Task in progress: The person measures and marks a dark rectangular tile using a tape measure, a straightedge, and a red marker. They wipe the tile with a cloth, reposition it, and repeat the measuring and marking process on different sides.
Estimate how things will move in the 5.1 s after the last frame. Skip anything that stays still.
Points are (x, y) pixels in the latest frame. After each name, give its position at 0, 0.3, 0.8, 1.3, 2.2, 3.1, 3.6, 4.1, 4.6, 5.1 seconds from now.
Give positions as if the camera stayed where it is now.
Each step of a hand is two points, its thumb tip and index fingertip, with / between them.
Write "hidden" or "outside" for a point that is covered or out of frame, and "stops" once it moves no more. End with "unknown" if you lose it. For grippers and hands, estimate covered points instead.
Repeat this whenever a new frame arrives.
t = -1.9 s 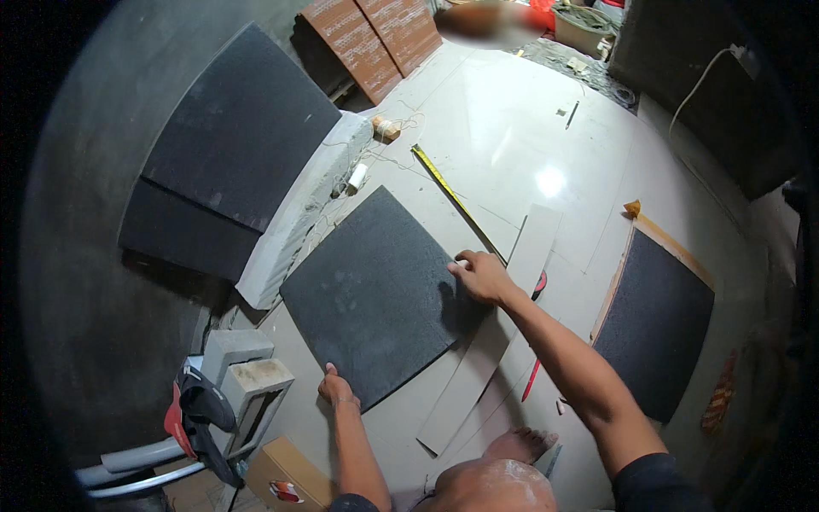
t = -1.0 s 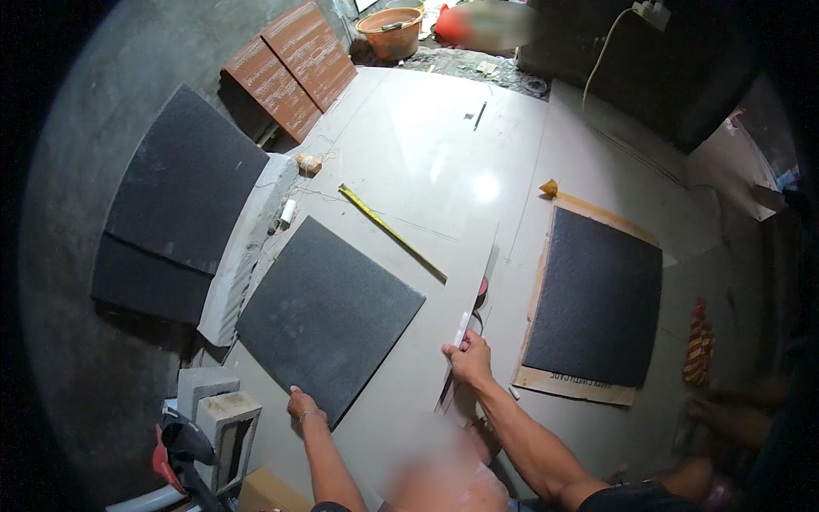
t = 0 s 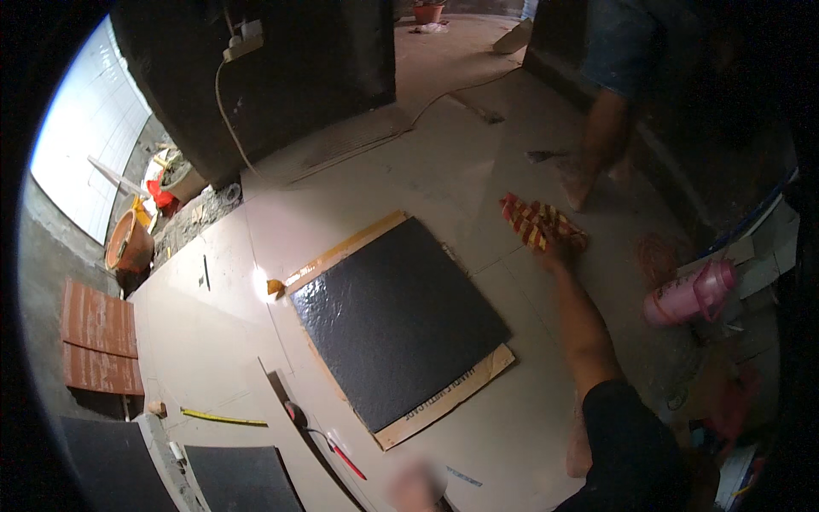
red and yellow striped cloth: (541, 224) (554, 215) (372, 352) (354, 405) (382, 297) (317, 260) (317, 302) (396, 279) (419, 316) (400, 377)
left hand: (422, 477)/(416, 468) (332, 468)/(317, 459) outside outside outside outside (395, 417)/(350, 392) (362, 408)/(348, 386) (364, 408)/(345, 387) (393, 406)/(354, 383)
right hand: (532, 245)/(547, 224) (554, 205)/(552, 200) (409, 375)/(385, 371) (389, 391)/(364, 395) (405, 331)/(388, 311) (304, 282)/(300, 269) (311, 304)/(301, 293) (397, 286)/(393, 277) (410, 326)/(409, 311) (403, 369)/(403, 358)

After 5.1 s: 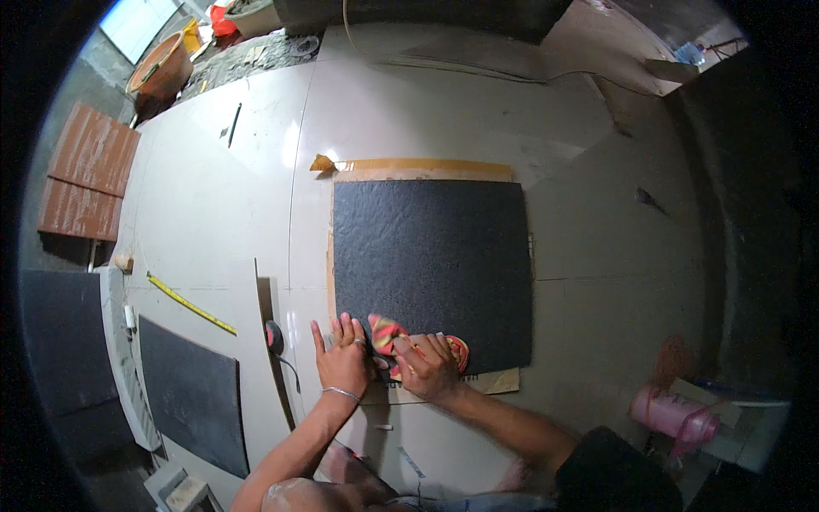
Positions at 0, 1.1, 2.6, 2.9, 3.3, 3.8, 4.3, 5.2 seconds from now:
red and yellow striped cloth: (409, 348) (479, 192) (504, 254) (385, 342) (429, 374) (464, 354) (494, 257) (517, 280)
left hand: (380, 361)/(351, 319) (377, 341)/(367, 318) (336, 341)/(335, 310) (329, 297)/(297, 282) (388, 341)/(392, 348) (436, 300)/(420, 268) (436, 302)/(418, 269) (435, 310)/(418, 273)
right hand: (415, 337)/(421, 324) (444, 182)/(456, 173) (497, 243)/(494, 240) (345, 337)/(339, 334) (410, 338)/(396, 351) (465, 348)/(458, 335) (486, 266)/(491, 240) (517, 271)/(519, 272)

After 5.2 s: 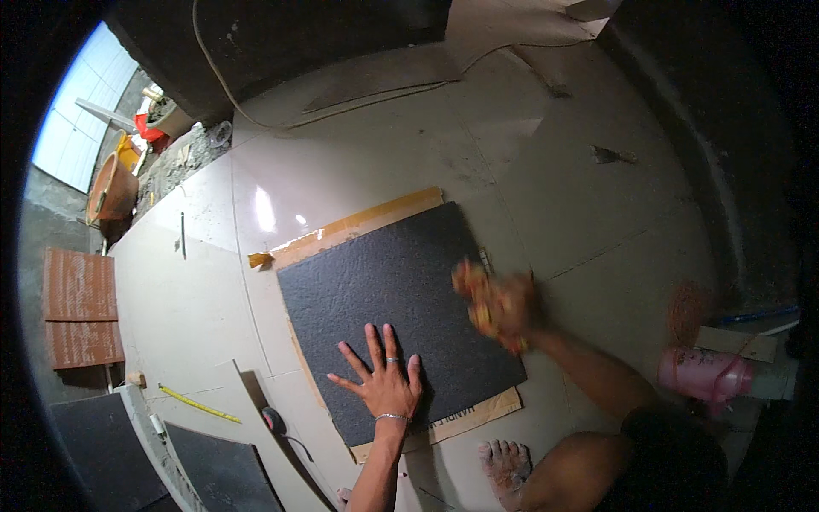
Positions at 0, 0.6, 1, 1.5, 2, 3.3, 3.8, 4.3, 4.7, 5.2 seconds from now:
red and yellow striped cloth: (485, 305) (440, 249) (361, 275) (301, 280) (499, 357) (445, 431) (557, 399) (554, 406) (552, 411) (549, 417)
red marker: (378, 504) (378, 504) (378, 504) (378, 504) (378, 504) hidden hidden (357, 506) (342, 451) (284, 414)
right hand: (480, 297)/(486, 294) (438, 240)/(441, 238) (358, 259)/(359, 253) (279, 286)/(282, 278) (502, 368)/(501, 357) (435, 436)/(430, 429) (523, 415)/(513, 402) (385, 488)/(367, 480) (356, 444)/(357, 436) (295, 420)/(307, 414)

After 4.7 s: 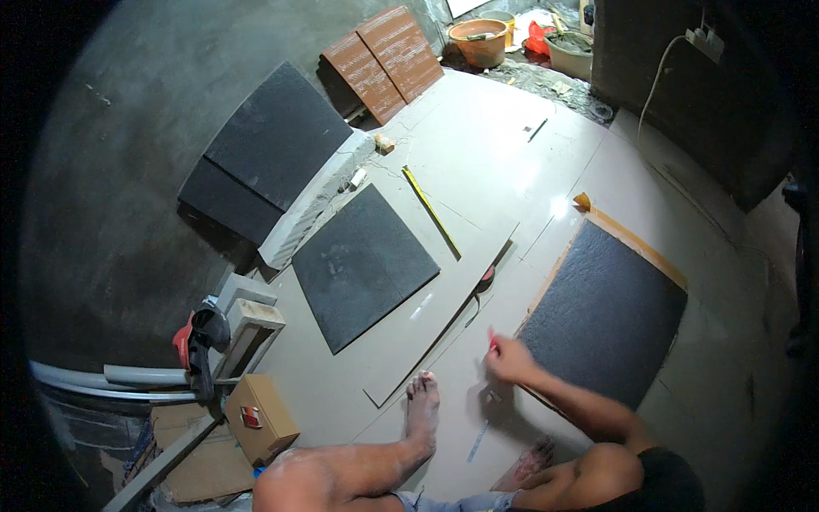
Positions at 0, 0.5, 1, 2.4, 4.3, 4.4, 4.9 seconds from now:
long white straightedge strip: (442, 308) (442, 308) (433, 326) (346, 335) (344, 323) stops
red marker: (494, 343) (494, 283) (478, 298) (493, 265) (637, 430) (636, 430) (643, 436)
tape measure with yellow blade: (442, 230) (442, 230) (442, 230) (459, 235) (579, 385) stops
left hand: (416, 460)/(426, 466) (419, 430)/(424, 435) (394, 438)/(398, 445) (373, 359)/(343, 352) (516, 338)/(510, 330) (516, 338)/(510, 330) (518, 346)/(511, 339)
right hand: (489, 352)/(493, 350) (476, 295)/(483, 302) (461, 302)/(464, 297) (488, 286)/(506, 261) (634, 429)/(644, 418) (633, 429)/(644, 418) (638, 449)/(646, 432)

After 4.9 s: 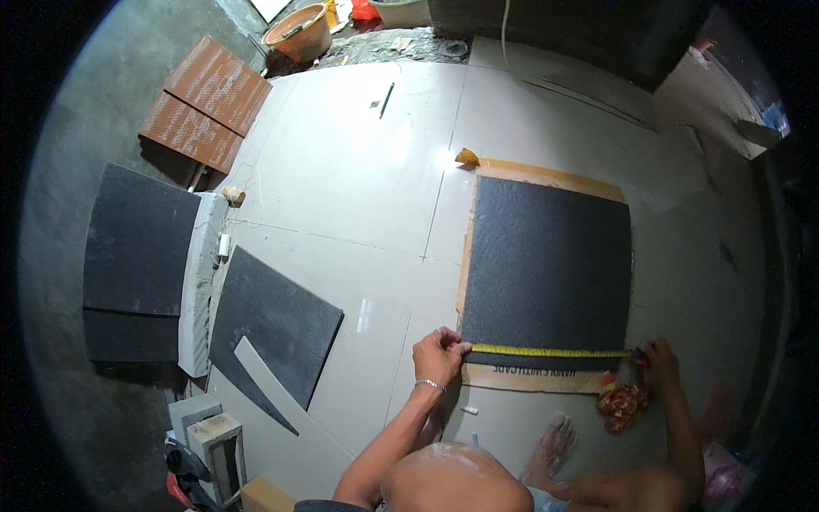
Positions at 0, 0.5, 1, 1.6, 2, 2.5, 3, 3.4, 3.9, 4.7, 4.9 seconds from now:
red marker: (642, 361) (641, 375) (629, 365) (634, 347) (635, 347) (636, 350) (635, 353) (637, 353) (637, 355) (658, 368) (647, 373)
left hand: (467, 344)/(456, 340) (456, 357)/(448, 353) (448, 351)/(440, 330) (562, 388)/(576, 357) (561, 395)/(568, 366) (561, 392)/(577, 354) (564, 390)/(576, 353) (558, 395)/(575, 354) (562, 395)/(576, 356) (564, 398)/(579, 361) (563, 397)/(575, 362)
right hand: (642, 369)/(642, 350) (640, 380)/(643, 361) (624, 375)/(629, 352) (627, 365)/(634, 344) (630, 366)/(634, 343) (628, 368)/(633, 346) (629, 371)/(635, 349) (627, 371)/(635, 347) (630, 372)/(639, 351) (648, 358)/(660, 350) (648, 352)/(629, 361)

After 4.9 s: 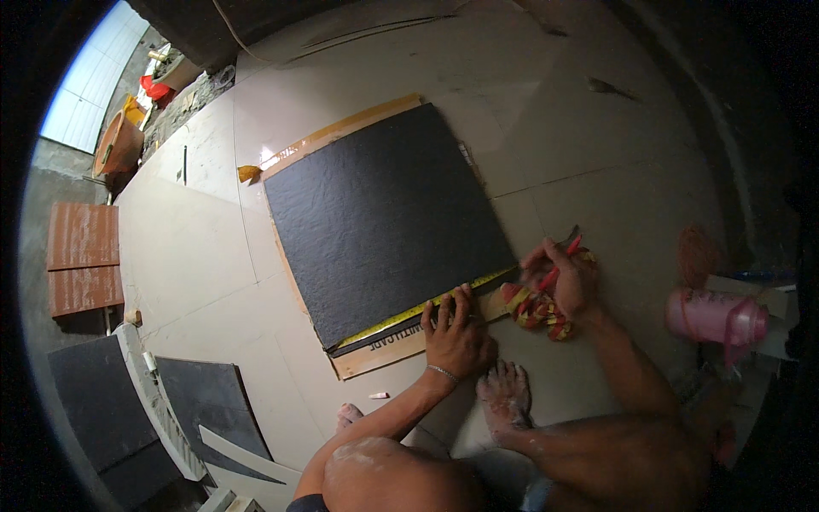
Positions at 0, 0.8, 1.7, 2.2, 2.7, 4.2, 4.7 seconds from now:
red marker: (561, 262) (552, 267) (529, 255) (546, 247) (548, 249) (546, 235) (542, 240)
tape measure with yellow blade: (429, 307) (428, 307) (427, 306) (435, 301) (432, 303) (447, 295) (432, 301)
left hand: (483, 334)/(471, 293) (477, 337)/(465, 295) (475, 343)/(463, 306) (472, 344)/(455, 307) (473, 344)/(459, 305) (365, 327)/(347, 310) (342, 334)/(335, 340)
right hand: (546, 240)/(531, 260) (526, 272)/(526, 274) (528, 272)/(526, 267) (537, 266)/(543, 237) (532, 272)/(532, 253) (539, 247)/(554, 235) (529, 260)/(541, 246)

